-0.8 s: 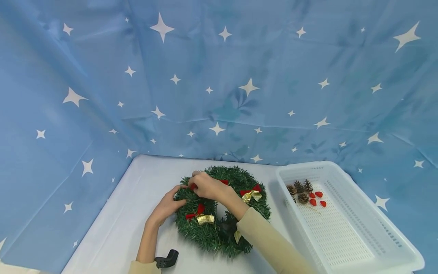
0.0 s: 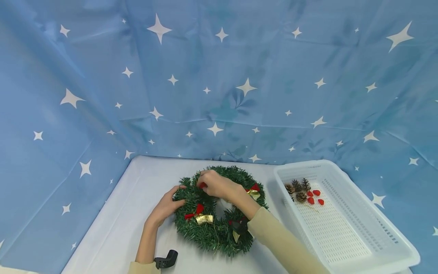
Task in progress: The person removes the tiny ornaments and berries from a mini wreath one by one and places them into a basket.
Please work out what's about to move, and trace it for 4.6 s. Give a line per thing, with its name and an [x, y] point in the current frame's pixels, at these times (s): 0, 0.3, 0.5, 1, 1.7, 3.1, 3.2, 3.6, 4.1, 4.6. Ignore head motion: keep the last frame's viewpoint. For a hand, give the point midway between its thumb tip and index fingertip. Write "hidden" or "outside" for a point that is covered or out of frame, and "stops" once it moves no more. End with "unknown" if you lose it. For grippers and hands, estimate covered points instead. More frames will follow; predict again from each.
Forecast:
small red berry ornament: [203, 185] [207, 185] [210, 186] [223, 184] [240, 181] [277, 181] [280, 181] [289, 184] [301, 189] [307, 192]
right hand: [202, 189] [206, 189] [210, 190] [222, 187] [240, 185] [277, 183] [281, 184] [292, 186] [303, 191] [310, 195]

